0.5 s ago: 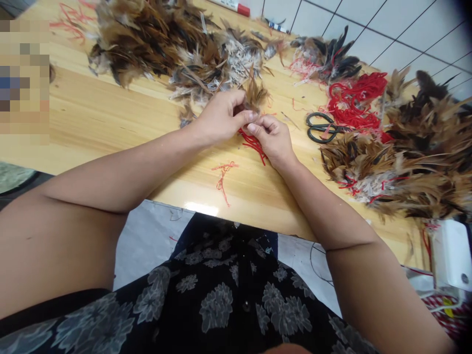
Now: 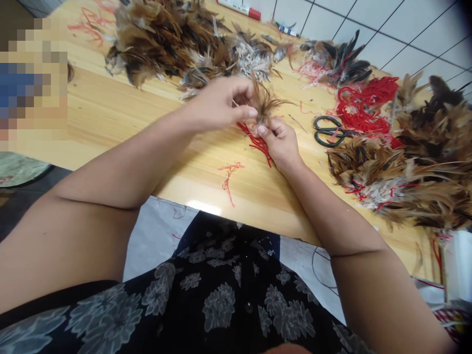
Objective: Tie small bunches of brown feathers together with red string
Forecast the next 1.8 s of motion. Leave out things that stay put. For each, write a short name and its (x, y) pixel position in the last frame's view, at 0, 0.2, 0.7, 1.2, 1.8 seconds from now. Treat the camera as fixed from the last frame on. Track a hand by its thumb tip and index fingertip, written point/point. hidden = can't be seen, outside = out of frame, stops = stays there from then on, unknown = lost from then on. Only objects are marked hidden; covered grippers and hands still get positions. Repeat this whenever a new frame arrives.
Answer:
small bunch of brown feathers: (264, 104) (264, 106) (266, 100) (262, 99) (271, 97)
small brown and grey feather: (197, 114) (197, 114) (198, 116) (206, 112) (276, 100)
left hand: (249, 117)/(251, 112) (195, 97)/(195, 99) (190, 121)/(171, 127) (194, 118)/(187, 118) (271, 113)/(253, 107)
right hand: (247, 124)/(257, 136) (249, 122)/(260, 136) (252, 118)/(258, 131) (251, 120)/(259, 131) (253, 107)/(256, 125)

